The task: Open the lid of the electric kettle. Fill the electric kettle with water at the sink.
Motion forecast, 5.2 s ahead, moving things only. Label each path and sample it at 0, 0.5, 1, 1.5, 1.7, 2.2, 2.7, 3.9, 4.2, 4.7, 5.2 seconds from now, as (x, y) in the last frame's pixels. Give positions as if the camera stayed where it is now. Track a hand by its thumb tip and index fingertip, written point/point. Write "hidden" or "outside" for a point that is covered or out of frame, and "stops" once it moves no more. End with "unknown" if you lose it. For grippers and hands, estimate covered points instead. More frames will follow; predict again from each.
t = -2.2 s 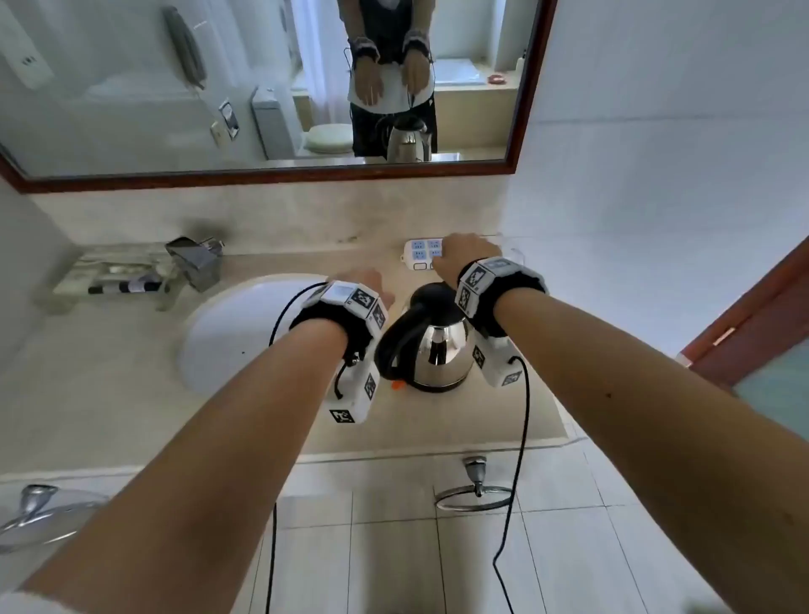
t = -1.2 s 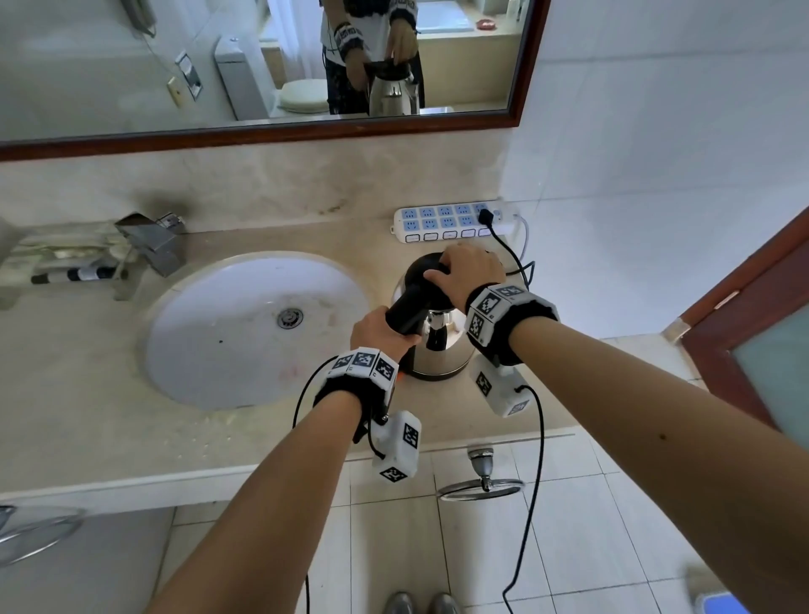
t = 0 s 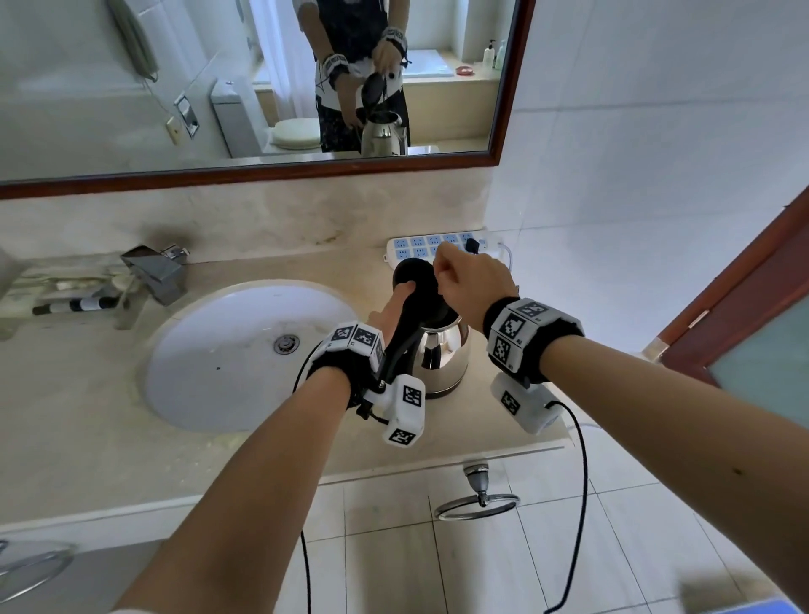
steel electric kettle with black lid: (430, 339) (412, 342) (182, 335) (176, 329) (177, 316) (166, 298) (178, 308) stops
left hand: (418, 271)/(406, 313) (380, 286)/(374, 321) (150, 289)/(183, 330) (153, 319)/(174, 341) (156, 307)/(173, 329) (143, 283)/(179, 311) (148, 283)/(182, 328) stops
right hand: (446, 266)/(439, 269) (424, 241)/(417, 247) (212, 233)/(219, 237) (190, 251)/(199, 248) (189, 252)/(203, 253) (184, 251)/(196, 254) (193, 244)/(202, 248) (199, 247)/(200, 241) (206, 248)/(190, 238) stops

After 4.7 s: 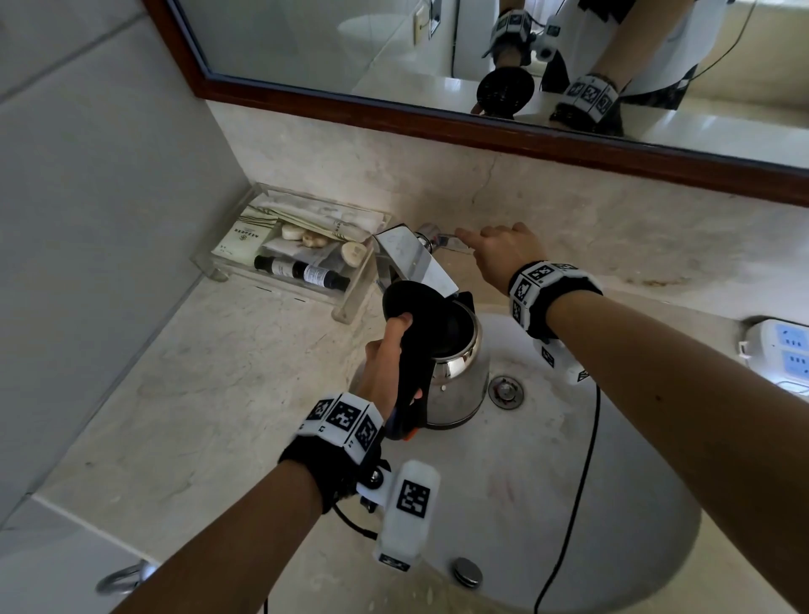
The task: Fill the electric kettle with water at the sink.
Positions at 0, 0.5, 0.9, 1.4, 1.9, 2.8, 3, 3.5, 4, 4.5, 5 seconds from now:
left hand: (415, 312)/(416, 346) (411, 311)/(412, 346) (409, 312)/(418, 350) (409, 312)/(415, 354) (413, 311)/(414, 337) (406, 312)/(421, 347) (408, 312)/(416, 346) (413, 312)/(432, 353) stops

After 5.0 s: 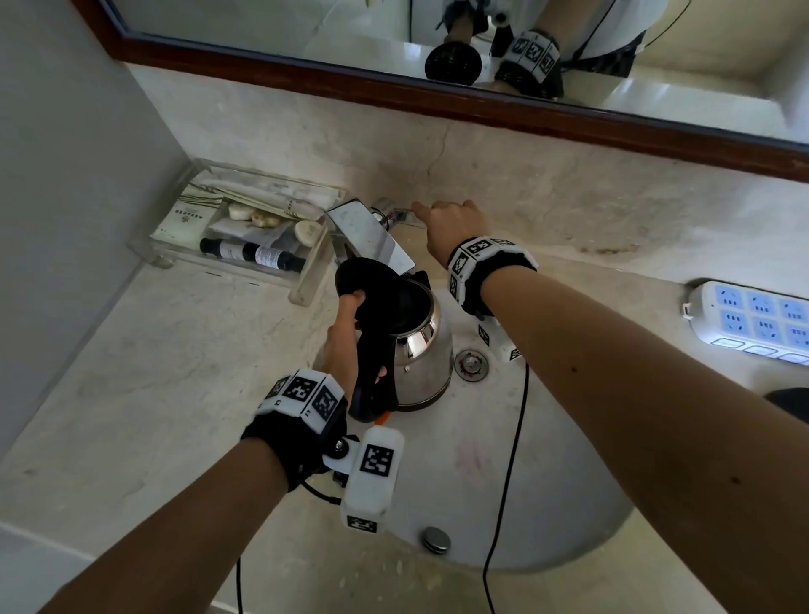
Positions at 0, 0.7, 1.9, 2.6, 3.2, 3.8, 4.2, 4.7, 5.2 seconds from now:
left hand: (366, 291)/(389, 332) (367, 292)/(385, 337) (361, 291)/(384, 329) (360, 290)/(382, 325) (362, 286)/(381, 317) (361, 284)/(382, 310) (364, 291)/(392, 331) (362, 288)/(387, 321) (366, 293)/(386, 325)

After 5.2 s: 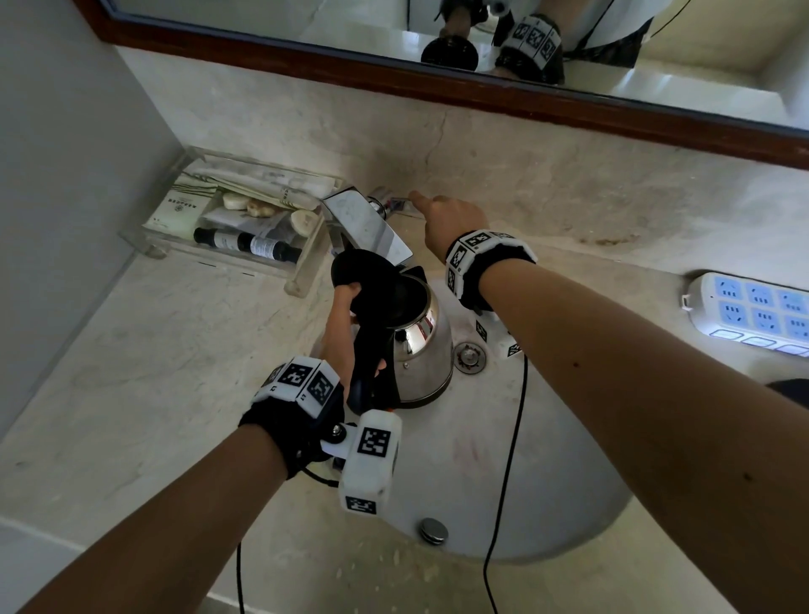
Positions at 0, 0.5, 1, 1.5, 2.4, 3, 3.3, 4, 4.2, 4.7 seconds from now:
right hand: (434, 222)/(412, 190) (433, 221)/(411, 189) (434, 223)/(412, 188) (435, 221)/(411, 188) (436, 219)/(410, 187) (440, 210)/(425, 196) (441, 210)/(428, 194) (453, 226)/(418, 192) (445, 227)/(412, 191) (437, 220)/(409, 195)

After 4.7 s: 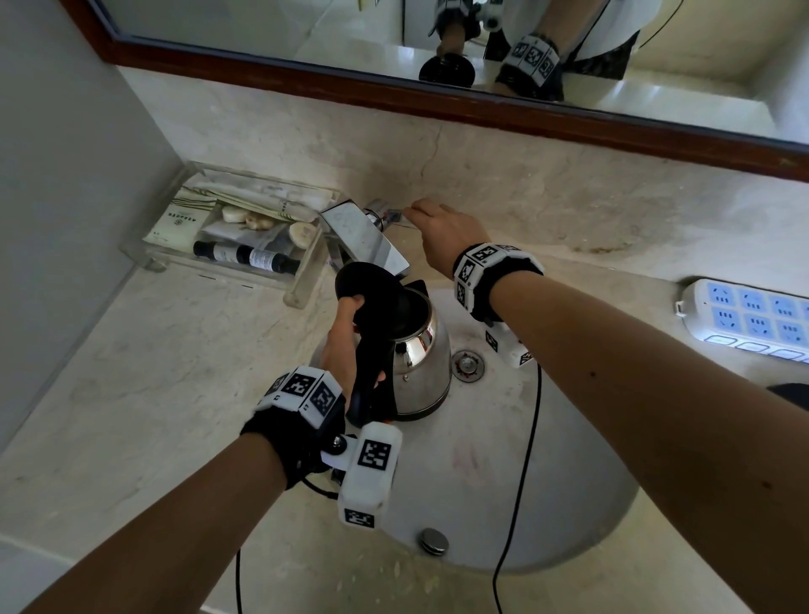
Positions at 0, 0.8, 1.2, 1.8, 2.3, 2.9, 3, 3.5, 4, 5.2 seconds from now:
left hand: (365, 297)/(379, 330) (363, 297)/(385, 332) (363, 294)/(384, 330) (355, 294)/(380, 326) (359, 296)/(382, 328) (360, 297)/(381, 330) (361, 297)/(382, 329) (359, 294)/(383, 337) (357, 297)/(382, 327) (372, 313)/(384, 341)
right hand: (433, 232)/(405, 207) (432, 227)/(405, 208) (430, 229)/(406, 210) (432, 230)/(407, 210) (432, 230)/(407, 211) (428, 234)/(407, 212) (428, 234)/(408, 213) (426, 234)/(407, 210) (420, 227)/(407, 220) (465, 292)/(452, 283)

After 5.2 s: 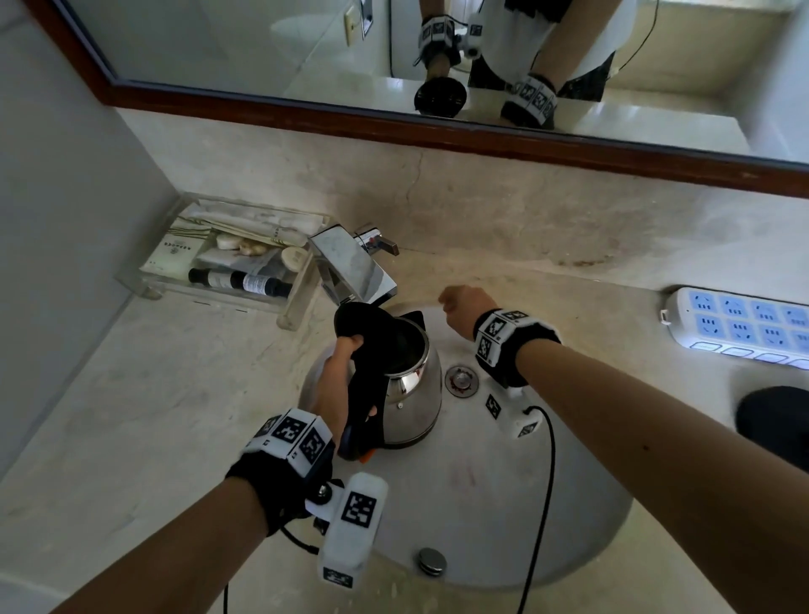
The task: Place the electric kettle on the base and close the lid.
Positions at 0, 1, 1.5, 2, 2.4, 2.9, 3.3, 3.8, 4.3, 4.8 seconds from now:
steel electric kettle with black lid: (394, 380) (477, 397) outside outside outside outside outside outside outside outside
left hand: (362, 332)/(375, 359) (453, 328)/(470, 361) outside outside outside outside outside outside outside/(781, 502) outside
right hand: (454, 308)/(441, 300) (553, 358)/(514, 320) outside outside outside outside outside outside outside outside

